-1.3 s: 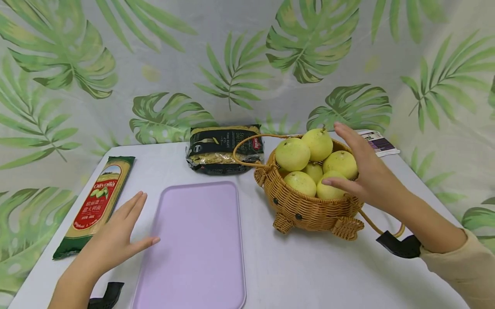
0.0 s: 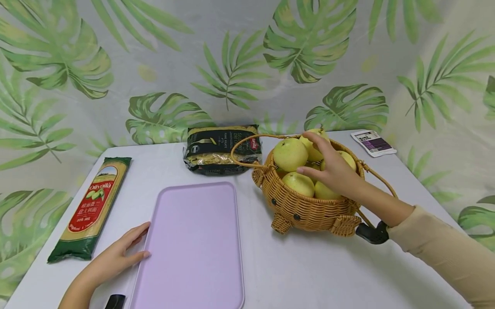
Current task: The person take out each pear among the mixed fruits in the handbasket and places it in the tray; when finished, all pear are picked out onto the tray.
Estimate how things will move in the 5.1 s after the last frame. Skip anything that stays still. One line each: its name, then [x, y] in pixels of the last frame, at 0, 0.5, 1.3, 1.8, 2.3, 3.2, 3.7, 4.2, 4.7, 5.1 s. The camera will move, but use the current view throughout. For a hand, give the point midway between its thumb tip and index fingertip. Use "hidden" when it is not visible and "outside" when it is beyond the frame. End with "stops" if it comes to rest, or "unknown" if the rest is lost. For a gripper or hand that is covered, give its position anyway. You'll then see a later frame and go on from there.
yellow-green pear: [290, 154] [290, 154] [289, 154] [291, 154] [298, 153] [202, 195] [190, 192] [189, 191] stops
right hand: [303, 151] [295, 150] [288, 150] [291, 150] [301, 150] [206, 190] [192, 185] [191, 184] [187, 182] [191, 183]

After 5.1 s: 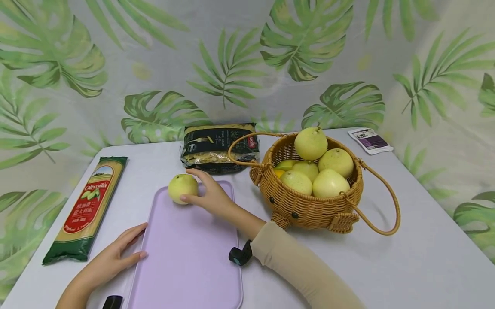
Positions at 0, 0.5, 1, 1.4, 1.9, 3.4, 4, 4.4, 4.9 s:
right hand: [188, 182] [244, 189] [334, 171] [347, 138] [336, 133] [317, 137] [314, 138] stops

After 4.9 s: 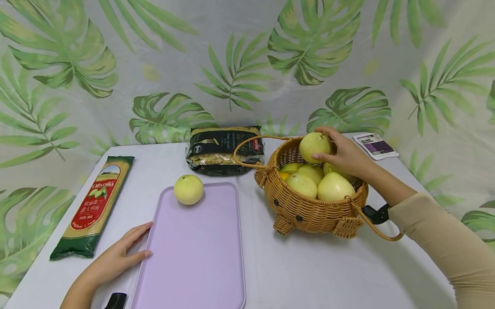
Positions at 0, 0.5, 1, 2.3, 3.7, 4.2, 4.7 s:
yellow-green pear: [315, 148] [325, 144] [318, 160] [218, 194] [213, 187] stops
right hand: [317, 143] [327, 141] [320, 160] [219, 187] [218, 181] [223, 179] [287, 176]

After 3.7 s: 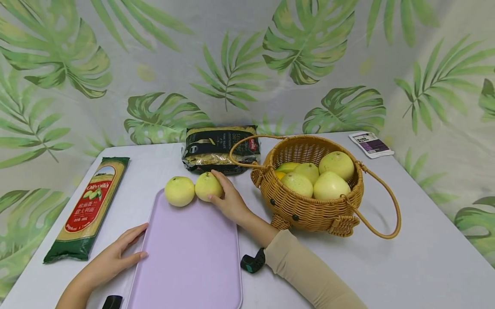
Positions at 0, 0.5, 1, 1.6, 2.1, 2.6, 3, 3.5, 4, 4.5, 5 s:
yellow-green pear: [297, 186] [297, 186] [297, 186] [297, 186] [297, 186] [297, 186] [297, 186] [294, 185] [295, 185] [297, 180] [299, 170]
right hand: [214, 182] [219, 179] [282, 176] [299, 171] [297, 173] [294, 173] [293, 177] [289, 178] [289, 179] [294, 171] [302, 162]

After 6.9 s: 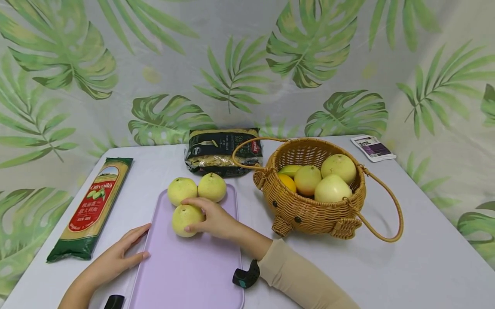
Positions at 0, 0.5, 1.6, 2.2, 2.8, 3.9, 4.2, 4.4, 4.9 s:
right hand: [187, 214] [184, 214] [285, 186] [330, 177] [334, 179] [327, 179] [323, 180] stops

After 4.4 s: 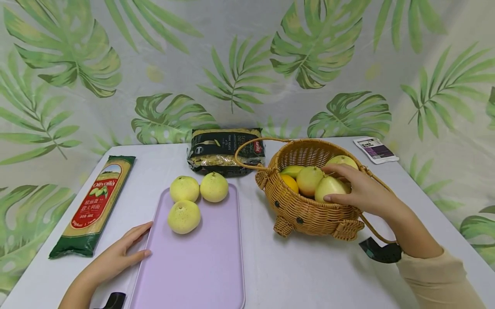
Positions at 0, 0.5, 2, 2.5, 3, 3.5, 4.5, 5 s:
yellow-green pear: [331, 190] [331, 190] [232, 214] [221, 215] [214, 213] stops
right hand: [325, 182] [325, 184] [231, 209] [221, 209] [214, 207] [217, 206] [359, 164] [352, 157]

